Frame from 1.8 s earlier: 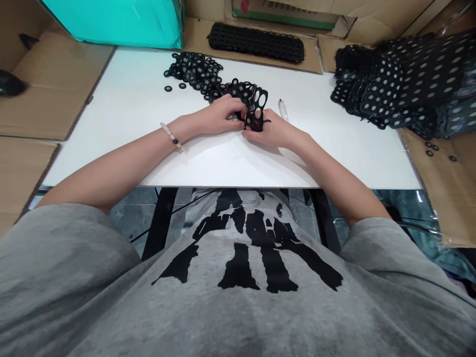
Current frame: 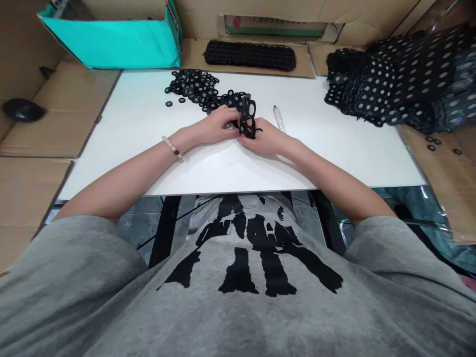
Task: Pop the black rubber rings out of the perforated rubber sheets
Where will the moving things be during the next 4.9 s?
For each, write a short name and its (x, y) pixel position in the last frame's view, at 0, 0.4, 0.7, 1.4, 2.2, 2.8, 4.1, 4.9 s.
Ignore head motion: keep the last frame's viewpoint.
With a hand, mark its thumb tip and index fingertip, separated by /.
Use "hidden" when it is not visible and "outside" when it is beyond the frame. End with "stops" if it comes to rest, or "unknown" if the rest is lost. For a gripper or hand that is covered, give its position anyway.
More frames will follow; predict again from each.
left hand: (245, 133)/(236, 131) (247, 131)/(236, 130) (246, 132)/(234, 131) (234, 128)/(224, 129) (234, 114)/(228, 118) (209, 103)/(203, 105) (240, 130)/(235, 130) (243, 134)/(239, 135)
right hand: (235, 140)/(245, 139) (237, 132)/(244, 131) (237, 135)/(242, 135) (238, 130)/(246, 128) (246, 125)/(248, 124) (246, 130)/(245, 121) (242, 128)/(242, 128) (240, 130)/(245, 134)

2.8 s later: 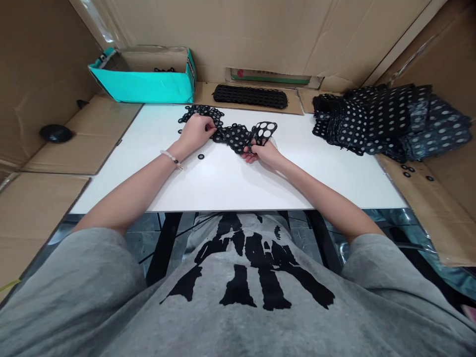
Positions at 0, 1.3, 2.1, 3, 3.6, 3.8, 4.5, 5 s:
left hand: (216, 131)/(211, 132) (242, 154)/(238, 154) (244, 158)/(241, 158) (247, 160)/(241, 158) (247, 161)/(241, 158) stops
right hand: (247, 155)/(247, 147) (243, 153)/(244, 153) (242, 154)/(246, 157) (241, 155)/(246, 157) (242, 155)/(248, 158) (241, 155)/(247, 157) (238, 159)/(244, 158) (242, 161)/(246, 161)

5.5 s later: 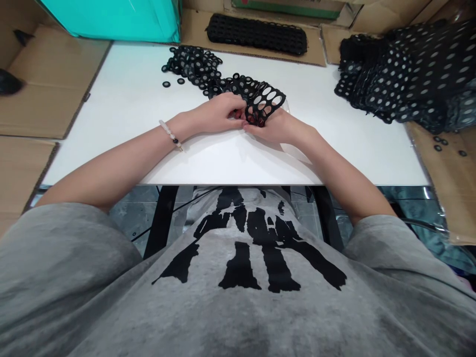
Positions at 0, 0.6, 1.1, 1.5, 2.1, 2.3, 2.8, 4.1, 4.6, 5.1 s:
black perforated rubber sheet: (255, 98) (256, 99) (256, 100) (256, 100) (257, 100) (257, 100) (257, 100) (255, 89) (245, 98) (255, 95)
left hand: (246, 125)/(235, 122) (247, 126)/(237, 123) (246, 125)/(236, 122) (249, 126)/(237, 121) (250, 125)/(237, 122) (251, 126)/(238, 123) (249, 126)/(239, 123) (250, 113)/(241, 104) (216, 80)/(216, 85) (249, 115)/(239, 110)
right hand: (241, 130)/(243, 127) (245, 127)/(244, 126) (243, 128)/(243, 125) (242, 128)/(244, 126) (243, 129)/(245, 126) (243, 129)/(246, 127) (243, 128)/(247, 127) (234, 93)/(246, 107) (247, 112)/(258, 102) (240, 116)/(242, 105)

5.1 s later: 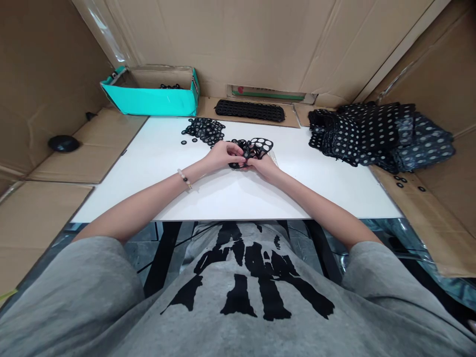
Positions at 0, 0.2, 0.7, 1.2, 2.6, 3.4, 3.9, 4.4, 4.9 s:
left hand: (248, 162)/(239, 158) (249, 163)/(239, 158) (247, 161)/(241, 157) (250, 160)/(242, 156) (243, 161)/(245, 155) (242, 155)/(240, 157) stops

